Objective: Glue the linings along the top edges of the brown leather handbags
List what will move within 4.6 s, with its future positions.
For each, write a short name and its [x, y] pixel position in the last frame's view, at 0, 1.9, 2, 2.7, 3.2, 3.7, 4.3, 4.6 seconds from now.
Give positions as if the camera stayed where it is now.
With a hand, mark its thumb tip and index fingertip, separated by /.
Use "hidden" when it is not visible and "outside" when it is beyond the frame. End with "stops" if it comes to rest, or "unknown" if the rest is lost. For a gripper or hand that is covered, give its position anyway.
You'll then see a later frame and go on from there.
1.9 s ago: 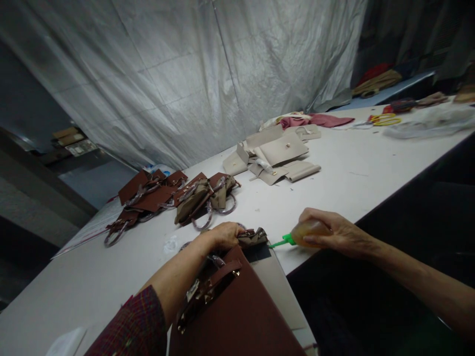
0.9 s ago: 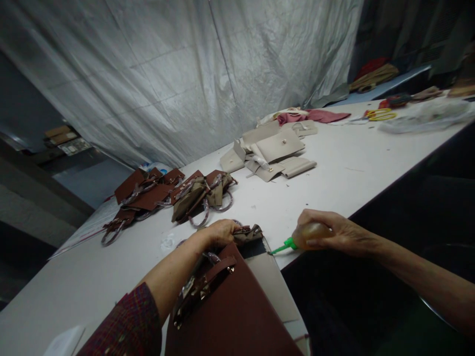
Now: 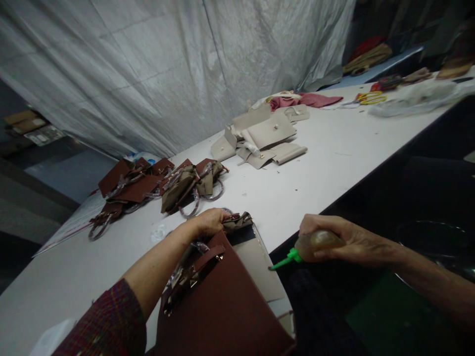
glue bottle with green nozzle: [313, 246] [283, 251] [279, 253] [281, 245] [283, 245] [285, 244] [286, 255] [289, 261]
brown leather handbag with olive lining: [223, 292] hidden [174, 279] [182, 275] [181, 278] [176, 284] [171, 293] [169, 297]
right hand: [318, 259]/[311, 245] [282, 262]/[278, 248] [276, 260]/[275, 249] [276, 249]/[282, 242] [277, 246]/[283, 241] [280, 247]/[284, 241] [282, 263]/[285, 254] [285, 268]/[289, 260]

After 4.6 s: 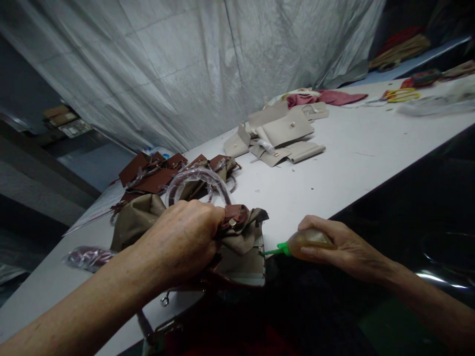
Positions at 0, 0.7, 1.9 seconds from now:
glue bottle with green nozzle: [306, 244] [309, 258] [309, 268]
brown leather handbag with olive lining: [204, 259] [201, 268] [212, 277]
left hand: [211, 236]/[231, 238] [207, 249]/[221, 254] [200, 315]/[219, 308]
right hand: [302, 250]/[305, 244] [302, 260]/[305, 255] [308, 278]/[311, 276]

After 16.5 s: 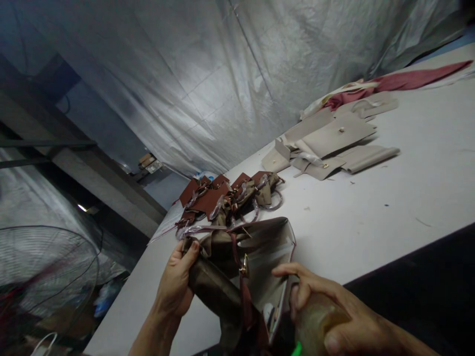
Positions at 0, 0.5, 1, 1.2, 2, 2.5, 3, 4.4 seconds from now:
glue bottle with green nozzle: [319, 324] [314, 282] [266, 265] [264, 270] [233, 312] [299, 296] [372, 268] [349, 236]
brown leather handbag with olive lining: [245, 277] [240, 276] [250, 277] [259, 257] [235, 251] [221, 247] [248, 278] [279, 295]
left hand: [198, 239]/[197, 234] [207, 234]/[205, 228] [244, 266]/[217, 239] [270, 291]/[233, 243] unknown
right hand: outside/[303, 315] [314, 273]/[279, 255] [260, 244]/[248, 248] [258, 248]/[244, 253] [236, 280]/[210, 306] [287, 262]/[264, 266] [364, 240]/[341, 240] [343, 237]/[339, 231]

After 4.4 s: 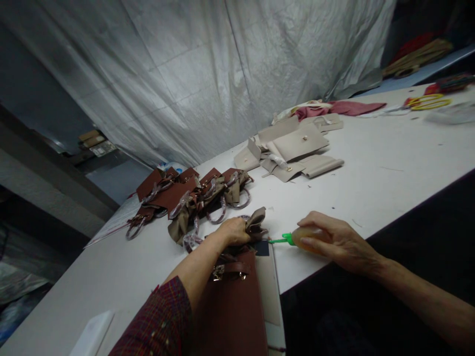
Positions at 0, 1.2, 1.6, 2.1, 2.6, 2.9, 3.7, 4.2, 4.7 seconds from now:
glue bottle with green nozzle: [308, 238] [314, 255] [315, 258] [324, 288] [329, 303] [336, 323] [386, 291] [391, 302] [332, 282]
brown leather handbag with olive lining: [237, 302] [237, 302] [236, 306] [235, 312] [236, 313] [236, 314] [220, 297] [226, 278] [221, 274]
left hand: [264, 239]/[249, 237] [268, 237]/[250, 237] [266, 238]/[249, 237] [266, 239]/[250, 236] [267, 238]/[251, 236] [265, 239]/[250, 236] [236, 221]/[229, 222] [222, 225]/[225, 217] [218, 227]/[217, 223]
right hand: [303, 240]/[299, 233] [307, 250]/[302, 245] [312, 264]/[308, 259] [320, 287]/[315, 281] [330, 308]/[324, 302] [336, 324]/[328, 321] [378, 287]/[368, 264] [383, 302]/[373, 276] [329, 283]/[321, 272]

